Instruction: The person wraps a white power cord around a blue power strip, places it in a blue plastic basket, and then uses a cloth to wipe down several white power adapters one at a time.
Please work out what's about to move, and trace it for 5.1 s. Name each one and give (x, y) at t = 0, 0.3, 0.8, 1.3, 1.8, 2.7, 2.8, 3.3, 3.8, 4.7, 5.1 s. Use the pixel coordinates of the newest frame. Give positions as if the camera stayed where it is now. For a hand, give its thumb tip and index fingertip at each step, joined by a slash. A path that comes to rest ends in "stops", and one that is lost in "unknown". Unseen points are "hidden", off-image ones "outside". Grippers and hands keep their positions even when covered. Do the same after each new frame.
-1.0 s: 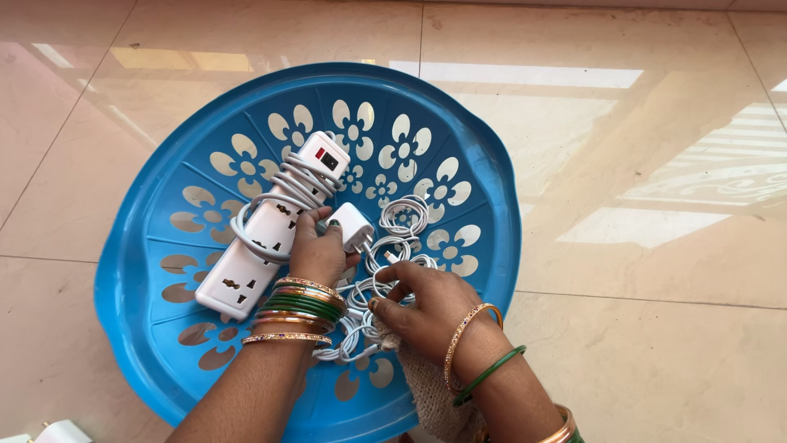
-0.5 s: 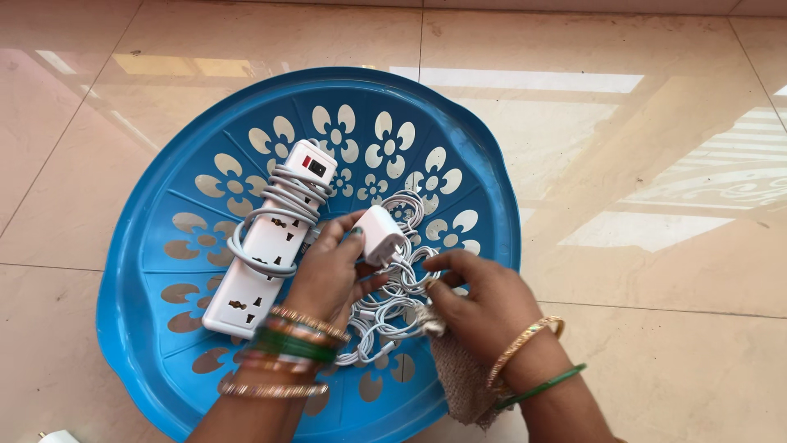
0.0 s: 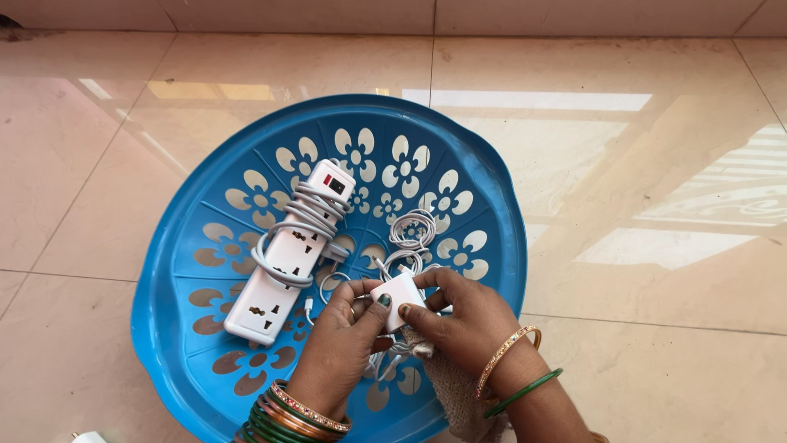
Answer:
blue and white power strip with wrapped cord: (291, 252) (305, 241) (309, 235) (325, 213) (387, 207) (392, 209) (392, 215) (390, 215) (370, 186) (362, 196) (361, 199)
white power adapter: (398, 300) (402, 301) (400, 312) (380, 338) (365, 354) (359, 357) (360, 359) (358, 360) (387, 343) (390, 330) (393, 304)
beige knitted cloth: (455, 394) (455, 387) (446, 389) (419, 394) hidden hidden hidden hidden (415, 391) (418, 378) (440, 376)
left hand: (385, 300)/(384, 291) (329, 281)/(283, 227) (317, 276)/(283, 214) (324, 229)/(303, 190) (381, 228)/(374, 193) (402, 234)/(364, 177) (385, 237)/(365, 186) (372, 248)/(370, 194) (352, 233)/(355, 167) (368, 230)/(334, 168) (383, 262)/(387, 248)
right hand: (400, 309)/(420, 283) (402, 308)/(423, 287) (404, 321)/(417, 297) (384, 349)/(389, 320) (373, 367)/(374, 331) (368, 375)/(369, 333) (368, 377)/(370, 335) (366, 377)/(367, 337) (393, 349)/(396, 322) (396, 335)/(401, 311) (402, 312)/(406, 288)

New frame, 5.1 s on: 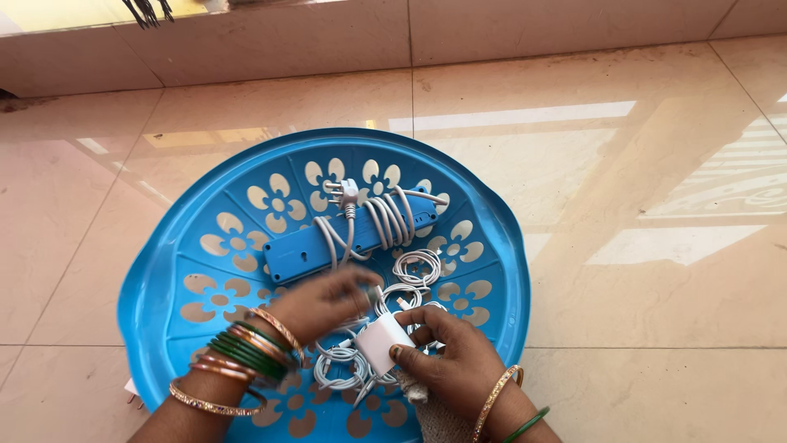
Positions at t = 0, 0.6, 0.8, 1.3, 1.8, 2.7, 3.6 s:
white power adapter: (385, 342) (286, 289) (274, 298) (293, 307) stops
beige knitted cloth: (437, 416) (431, 414) (428, 415) (426, 421) (428, 431) outside outside
left hand: (373, 299)/(377, 283) (283, 276)/(267, 269) (268, 289)/(255, 279) (268, 294)/(262, 281) (271, 280)/(269, 265) outside outside
right hand: (394, 350)/(398, 325) (392, 341)/(390, 322) (392, 342)/(386, 323) (389, 346)/(378, 322) (381, 346)/(375, 327) outside outside

